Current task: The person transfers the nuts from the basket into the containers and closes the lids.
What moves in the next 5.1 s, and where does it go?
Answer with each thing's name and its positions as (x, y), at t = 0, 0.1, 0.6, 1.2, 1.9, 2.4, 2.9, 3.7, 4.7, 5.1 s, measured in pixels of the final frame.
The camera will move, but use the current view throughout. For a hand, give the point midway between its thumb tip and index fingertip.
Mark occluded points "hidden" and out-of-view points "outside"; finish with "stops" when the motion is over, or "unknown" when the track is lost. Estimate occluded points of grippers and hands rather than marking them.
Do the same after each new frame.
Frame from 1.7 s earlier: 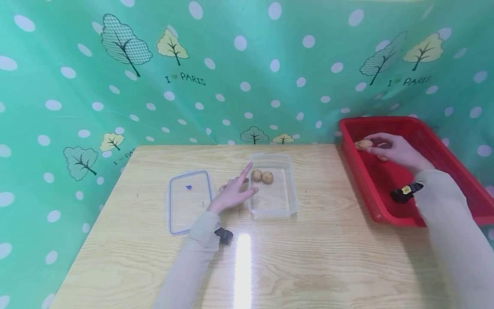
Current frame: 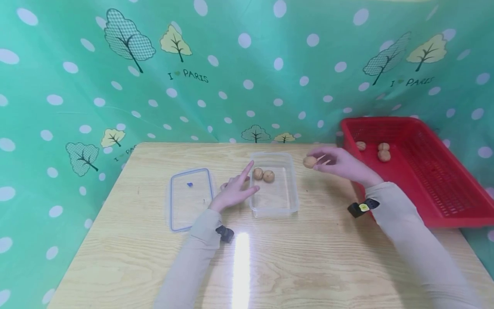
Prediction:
walnut: (310, 161) (307, 164) (294, 170) (281, 171) (281, 166) (278, 168) stops
right hand: (309, 162) (306, 165) (292, 170) (281, 170) (279, 167) (275, 167) (279, 164) (294, 165) (324, 158) (346, 152)

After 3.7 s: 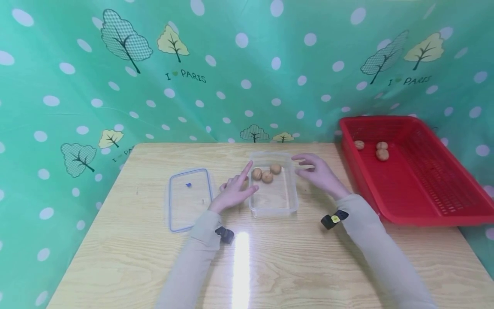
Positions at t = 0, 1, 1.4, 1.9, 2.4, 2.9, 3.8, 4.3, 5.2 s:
walnut: (382, 154) (382, 154) (382, 154) (382, 154) (382, 154) (382, 154) (381, 154) (381, 159) (371, 159)
right hand: (292, 165) (323, 158) (344, 151) (360, 147) (367, 143) (375, 144) (381, 149) (381, 156) (371, 158)

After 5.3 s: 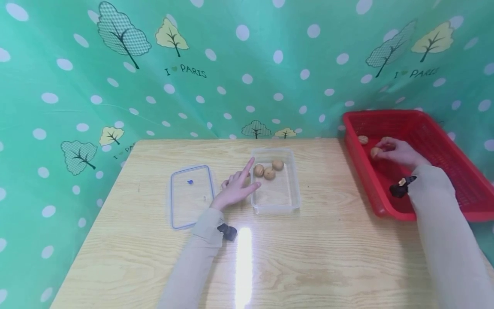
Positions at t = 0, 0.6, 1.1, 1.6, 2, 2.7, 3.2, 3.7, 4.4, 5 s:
walnut: (376, 153) (374, 140) (365, 137) (346, 138) (325, 150) (302, 163) (289, 164) (279, 164) (282, 174) (282, 174)
right hand: (375, 151) (374, 140) (366, 135) (346, 136) (325, 148) (300, 163) (287, 164) (280, 164) (280, 165) (289, 158)

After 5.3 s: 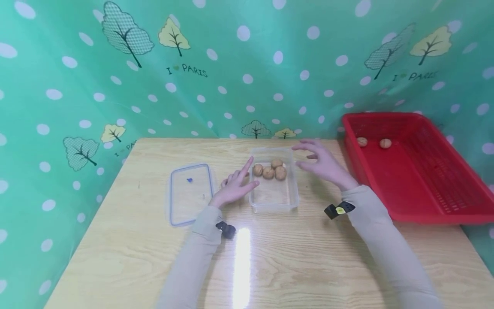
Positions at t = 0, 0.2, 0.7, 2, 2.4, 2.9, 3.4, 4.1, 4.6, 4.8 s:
right hand: (294, 155) (299, 154) (321, 148) (358, 135) (353, 138) unknown

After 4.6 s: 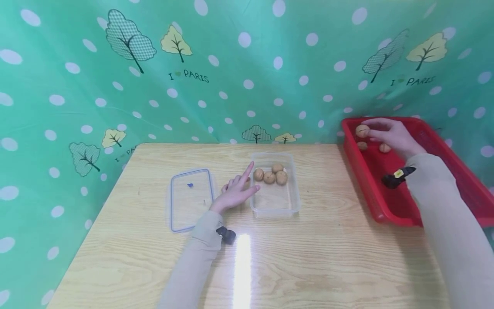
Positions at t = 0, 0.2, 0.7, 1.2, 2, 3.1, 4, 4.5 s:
walnut: (362, 130) (358, 131) (339, 136) (312, 153) (278, 176) (259, 181) stops
right hand: (365, 128) (359, 129) (339, 133) (312, 150) (273, 174) (254, 181) (266, 175) (281, 170)

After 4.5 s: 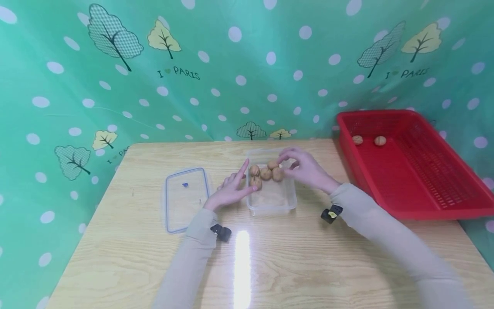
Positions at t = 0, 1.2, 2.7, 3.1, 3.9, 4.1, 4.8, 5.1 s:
walnut: (357, 139) (357, 139) (357, 139) (357, 139) (359, 143) (359, 143) (360, 135) (342, 138)
right hand: (277, 167) (326, 139) (359, 133) (358, 142) unknown

